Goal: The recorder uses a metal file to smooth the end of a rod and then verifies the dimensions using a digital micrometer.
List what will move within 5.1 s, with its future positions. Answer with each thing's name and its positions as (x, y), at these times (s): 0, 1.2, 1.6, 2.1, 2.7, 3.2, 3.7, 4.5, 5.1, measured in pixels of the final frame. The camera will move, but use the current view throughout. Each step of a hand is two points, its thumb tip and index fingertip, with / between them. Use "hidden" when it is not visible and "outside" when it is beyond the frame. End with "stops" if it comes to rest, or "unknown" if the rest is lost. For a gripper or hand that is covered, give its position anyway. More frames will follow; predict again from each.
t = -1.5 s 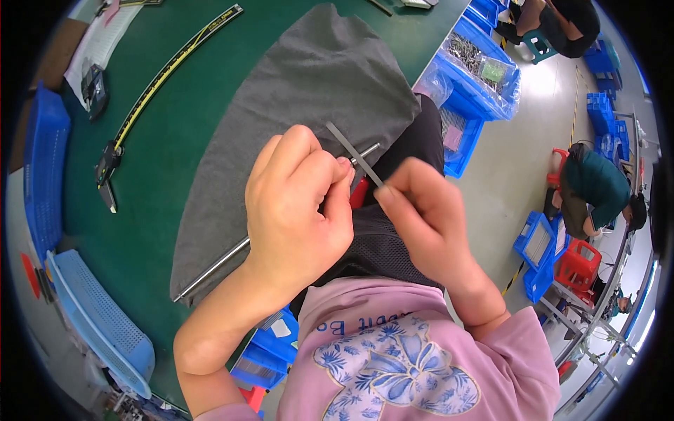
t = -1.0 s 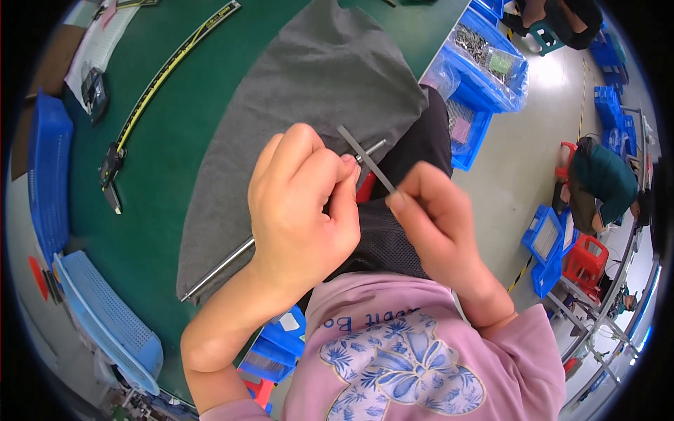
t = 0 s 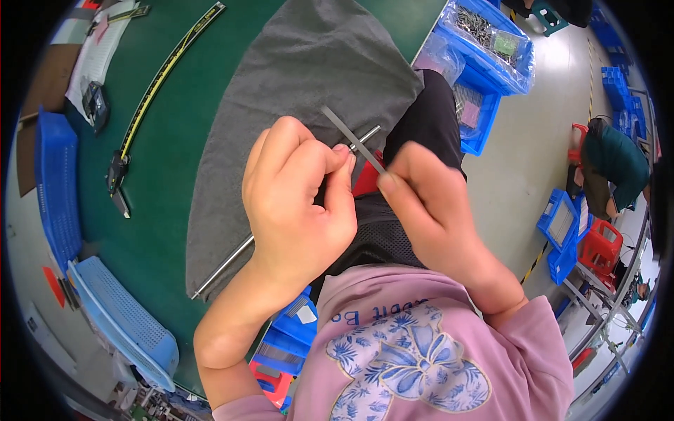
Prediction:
narrow flat metal file: (361, 147) (358, 148) (433, 142) (389, 105) (387, 106) (381, 104) (383, 103) (363, 163) (365, 163)
left hand: (340, 162)/(331, 171) (341, 164)/(333, 176) (335, 168)/(329, 179) (338, 181)/(332, 189) unknown
right hand: (383, 181)/(396, 186) (386, 181)/(397, 192) (443, 187)/(441, 195) (373, 144)/(390, 151) (376, 149)/(388, 156) (369, 144)/(387, 153) (371, 142)/(377, 146) (390, 188)/(378, 196) (376, 190)/(379, 195)

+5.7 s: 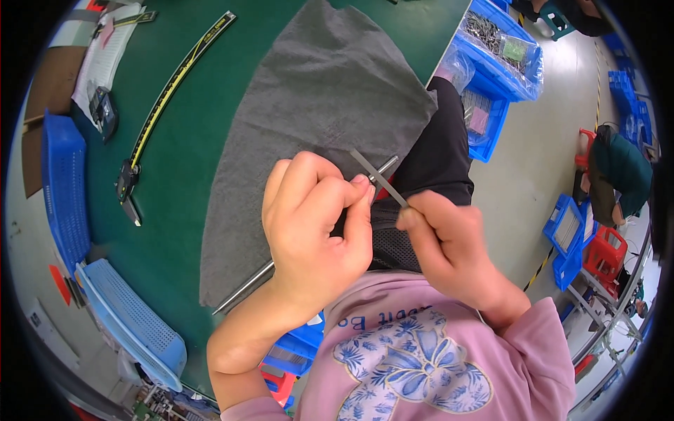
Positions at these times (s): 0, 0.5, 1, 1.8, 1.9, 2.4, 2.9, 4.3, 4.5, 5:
narrow flat metal file: (385, 184) (362, 162) (363, 162) (378, 182) (369, 171) (374, 171) (384, 184) (388, 181) (382, 180) (380, 180)
right hand: (397, 212)/(404, 218) (386, 200)/(395, 205) (384, 203)/(396, 209) (383, 210)/(391, 211) (379, 203)/(388, 205) (387, 207)/(399, 211) (395, 218)/(404, 218) (404, 215)/(409, 218) stops

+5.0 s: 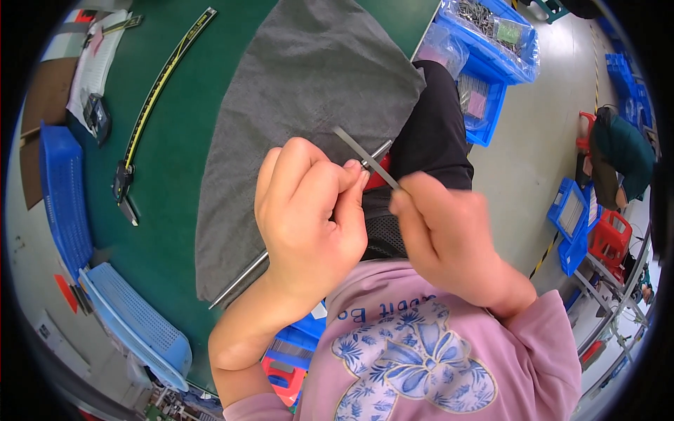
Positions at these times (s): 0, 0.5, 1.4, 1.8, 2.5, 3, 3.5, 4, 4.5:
long steel rod with collar: (301, 221) (301, 221) (311, 214) (293, 212) (267, 188) (248, 146) (248, 145) (256, 117) (256, 120)
narrow flat metal file: (372, 162) (356, 148) (406, 183) (395, 133) outside stops
left hand: (353, 173)/(348, 184) (350, 170)/(345, 181) (362, 165)/(359, 175) (366, 166)/(357, 165) (329, 115)/(305, 116) (314, 78)/(305, 77) (285, 96)/(275, 101) (274, 95)/(261, 104) (273, 94)/(260, 105)
right hand: (399, 198)/(402, 202) (375, 185)/(388, 191) (409, 199)/(412, 198) (389, 13)/(386, 8) (389, 41)/(399, 33) (346, 55)/(333, 44) (317, 73)/(308, 59) (306, 68)/(295, 57) (309, 70)/(299, 67)

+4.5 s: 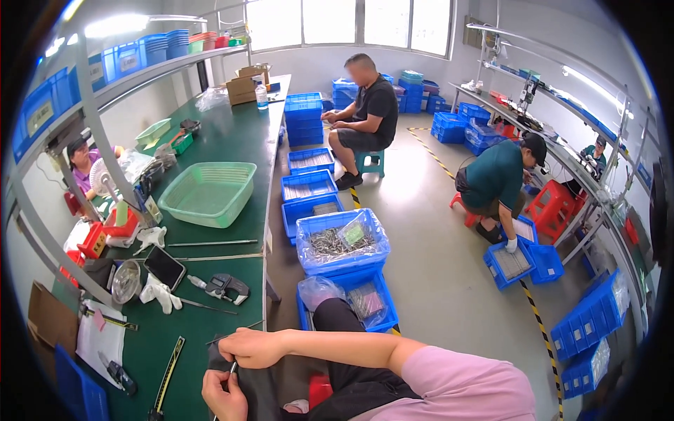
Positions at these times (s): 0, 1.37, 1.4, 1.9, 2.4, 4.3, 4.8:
long steel rod with collar: (225, 389) (165, 389) (166, 388) (176, 410) outside hidden outside
digital micrometer: (220, 286) (215, 287) (216, 286) (231, 267) (225, 279) (275, 387) (266, 391)
left hand: (229, 375)/(224, 382) (167, 393)/(164, 397) (168, 393)/(164, 396) (183, 385)/(180, 393) (192, 398)/(184, 403) unknown
right hand: (239, 358)/(233, 359) (226, 292)/(228, 283) (228, 293)/(229, 283) (244, 273)/(248, 263) (225, 288)/(229, 271) (258, 329)/(258, 396) (246, 342)/(257, 400)

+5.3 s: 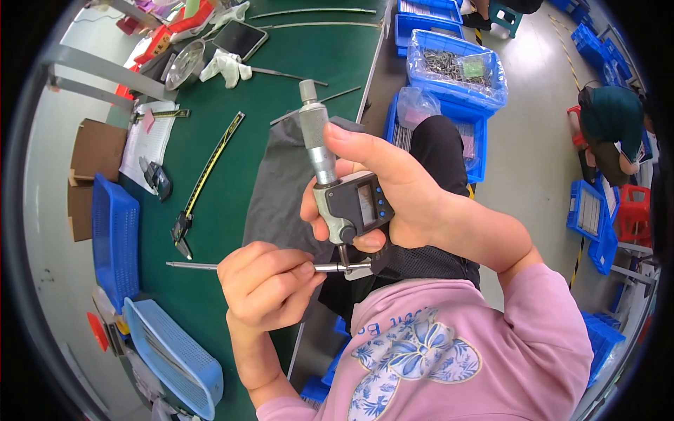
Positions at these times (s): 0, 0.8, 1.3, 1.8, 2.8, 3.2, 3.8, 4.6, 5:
long steel rod with collar: (270, 267) (269, 267) (269, 269) (270, 268) (271, 266) (254, 277) (242, 277) (280, 257) (286, 253)
digital micrometer: (340, 195) (336, 195) (339, 195) (340, 192) (341, 187) (343, 57) (329, 43) (302, 52) (302, 52)
left hand: (319, 267)/(306, 268) (322, 270)/(306, 272) (325, 269)/(307, 269) (322, 269)/(306, 270) (321, 266)/(306, 268) (300, 258)/(290, 261) (280, 259)/(271, 256) (323, 224)/(313, 224) (331, 217)/(321, 216)
right hand: (329, 120)/(307, 207) (327, 128)/(306, 196) (344, 115)/(311, 194) (329, 126)/(311, 204) (331, 120)/(305, 202) (323, 43)/(332, 52) (303, 43)/(328, 34) (331, 124)/(325, 115) (303, 66)/(306, 63)

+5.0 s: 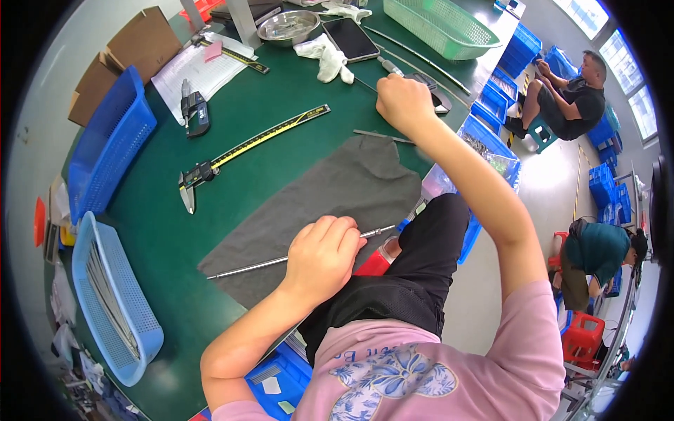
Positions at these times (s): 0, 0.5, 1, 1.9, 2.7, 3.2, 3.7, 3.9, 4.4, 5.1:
wider flat metal file: (379, 95) (394, 220) (378, 231) (375, 228) (374, 228) (375, 228) (374, 229) (372, 226) (379, 220) (371, 211)
right hand: (385, 99)/(387, 98) (405, 252)/(398, 258) (386, 265)/(383, 271) (385, 263)/(386, 272) (384, 261)/(386, 270) (385, 261)/(388, 269) (384, 261)/(387, 271) (384, 263)/(387, 272) (392, 257)/(392, 270) (388, 246)/(390, 261)

